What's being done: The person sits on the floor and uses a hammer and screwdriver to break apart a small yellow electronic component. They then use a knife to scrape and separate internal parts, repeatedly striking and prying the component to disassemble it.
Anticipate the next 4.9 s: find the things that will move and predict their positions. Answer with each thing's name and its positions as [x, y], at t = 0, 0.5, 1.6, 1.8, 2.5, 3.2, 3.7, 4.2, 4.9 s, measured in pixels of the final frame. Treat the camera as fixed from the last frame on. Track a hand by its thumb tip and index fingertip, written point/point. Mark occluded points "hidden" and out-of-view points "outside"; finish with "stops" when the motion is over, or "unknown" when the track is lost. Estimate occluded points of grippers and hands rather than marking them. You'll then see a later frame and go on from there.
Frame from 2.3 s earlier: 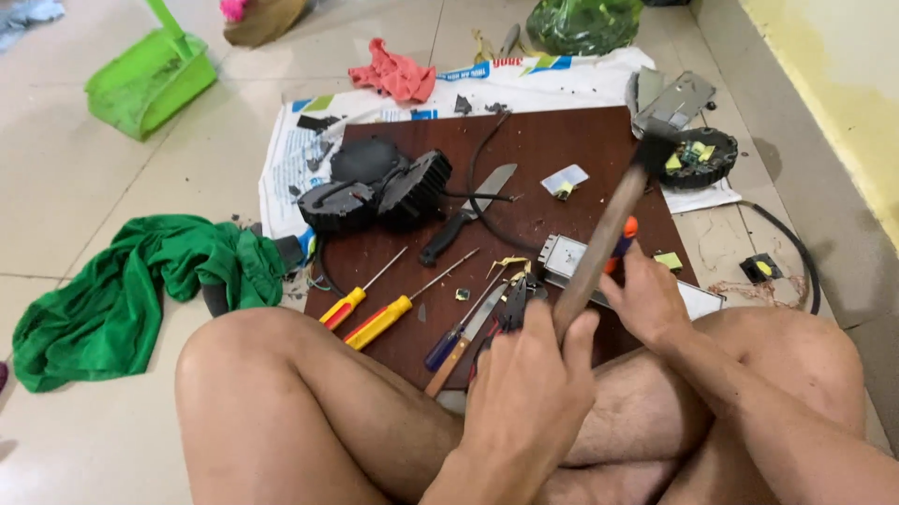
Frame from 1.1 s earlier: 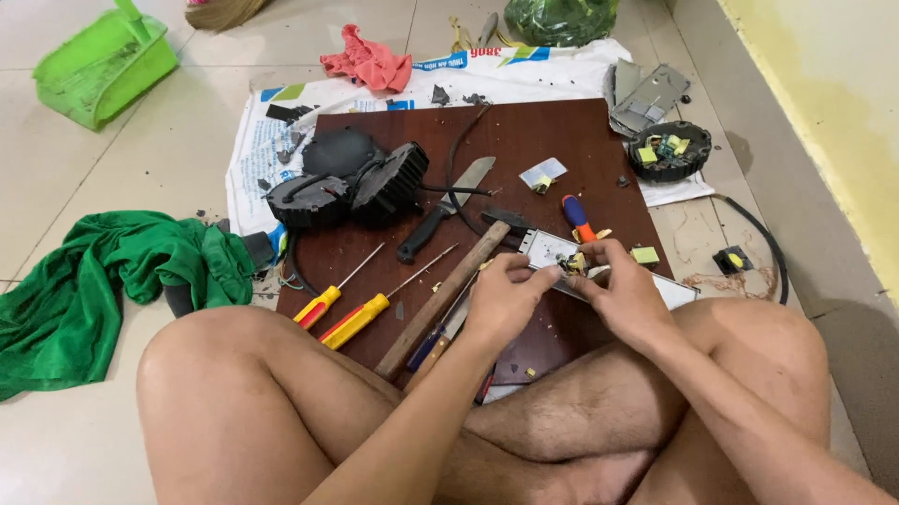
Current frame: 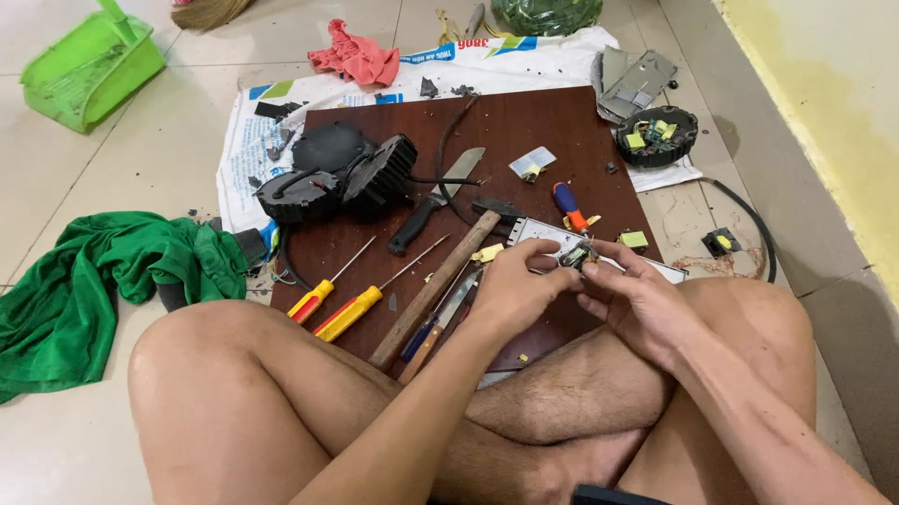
small yellow electronic component: [576, 257] [570, 267] [577, 274] [573, 271] [550, 283] [550, 269] [550, 268] [545, 282] [555, 279]
left hand: [576, 277]/[556, 253] [575, 284]/[564, 261] [562, 267]/[558, 261] [554, 269]/[560, 266] [532, 266]/[555, 277] [574, 288]/[552, 262] [570, 282]/[547, 259] [559, 298]/[551, 275] [546, 267]/[547, 261]
right hand: [589, 268]/[592, 242] [587, 262]/[579, 267] [586, 265]/[582, 273] [584, 266]/[576, 276] [590, 266]/[592, 274] [566, 265]/[565, 283] [568, 262]/[563, 283] [558, 294]/[554, 282] [573, 279]/[558, 289]

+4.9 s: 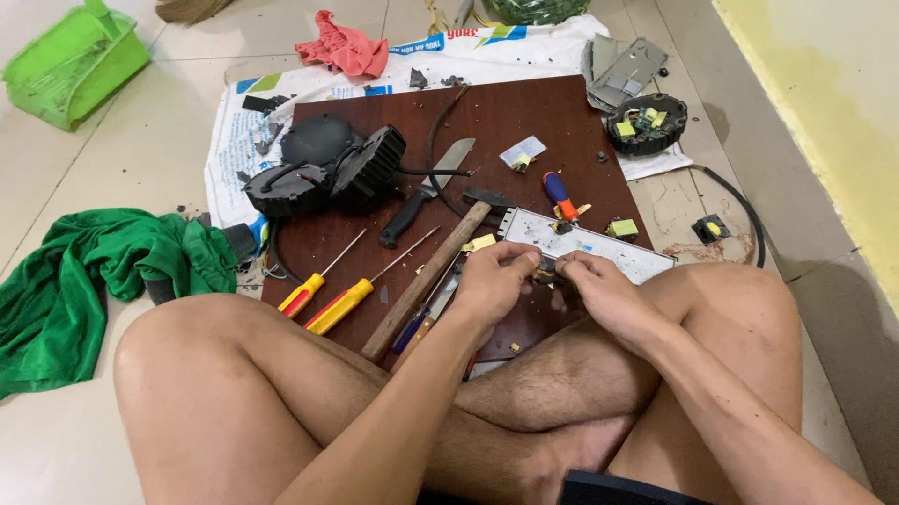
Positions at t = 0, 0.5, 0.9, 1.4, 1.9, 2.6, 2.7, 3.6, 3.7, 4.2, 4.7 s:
left hand: [535, 257]/[536, 251] [527, 249]/[518, 260] [545, 260]/[530, 263] [529, 265]/[516, 257] [530, 280]/[526, 265] [518, 271]/[519, 251] [523, 270]/[519, 250] [534, 272]/[525, 254] [531, 264]/[522, 249] [544, 266]/[532, 255] [548, 262]/[539, 258]
right hand: [562, 268]/[547, 279] [541, 266]/[547, 259] [557, 266]/[553, 267] [545, 277]/[542, 264] [556, 287]/[544, 270] [556, 258]/[546, 240] [548, 276]/[537, 263] [597, 256]/[585, 255] [580, 269]/[574, 242] [559, 259]/[549, 246] [563, 259]/[561, 251]

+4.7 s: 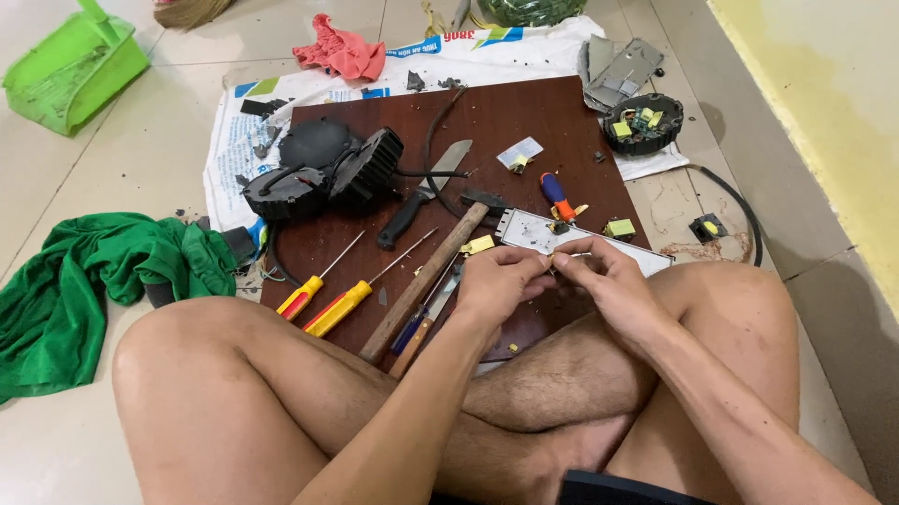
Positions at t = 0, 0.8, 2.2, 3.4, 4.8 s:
small yellow electronic component: [551, 262] [581, 247] [570, 272] [581, 247] [593, 244]
knife with dark blue handle: [423, 311] [423, 311] [423, 311] [447, 288] [558, 282]
left hand: [546, 262]/[537, 259] [515, 275]/[517, 273] [554, 282]/[548, 280] [434, 305]/[431, 298] [533, 339]/[545, 305]
right hand: [562, 259]/[559, 251] [598, 230]/[597, 243] [564, 251]/[573, 271] [596, 227]/[588, 248] [603, 227]/[593, 233]

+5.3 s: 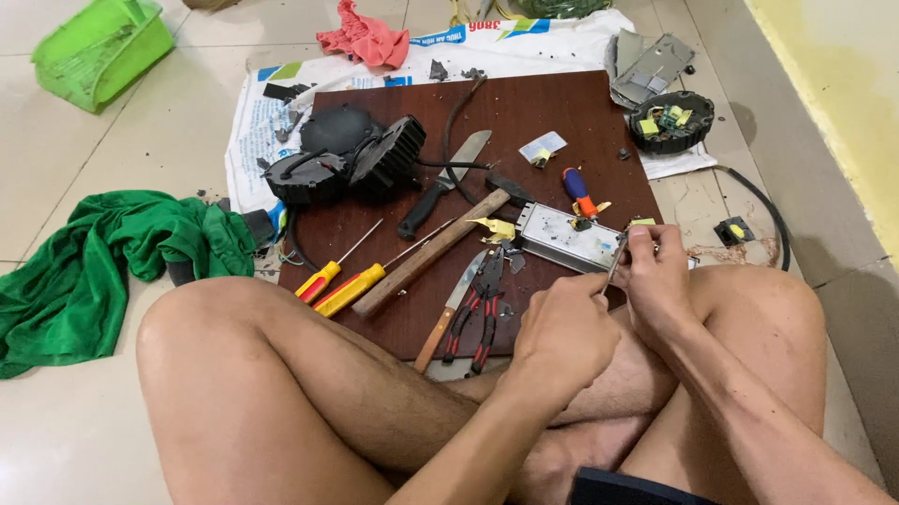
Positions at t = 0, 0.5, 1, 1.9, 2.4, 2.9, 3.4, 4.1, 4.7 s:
wooden-handled hammer: [434, 247] [434, 247] [434, 247] [434, 247] [434, 247] [423, 206] [429, 197] [418, 231] [396, 161]
blue and orange screwdriver: [582, 198] [582, 198] [582, 198] [582, 198] [582, 198] [574, 191] [640, 153] [606, 206] [583, 217]
small yellow electronic component: [628, 244] [624, 251] [632, 242] [624, 244] [582, 235] [586, 230] [586, 230] [586, 230] hidden
knife with dark blue handle: [605, 286] [603, 279] [591, 293] [584, 326] [452, 284] [455, 271] [455, 271] [455, 271] hidden
left hand: [594, 313]/[612, 297] [596, 305]/[610, 277] [584, 300]/[602, 289] [588, 290]/[606, 274] [434, 300]/[434, 294] [432, 273]/[418, 249] [434, 275]/[428, 258] [446, 279]/[430, 263] [487, 253]/[465, 268]
right hand: [638, 228]/[636, 232] [630, 234]/[627, 237] [650, 228]/[639, 222] [623, 224]/[623, 218] [591, 235]/[589, 228] [579, 211]/[598, 208] [617, 189]/[616, 190] [594, 236]/[596, 222] [581, 243]/[594, 242]

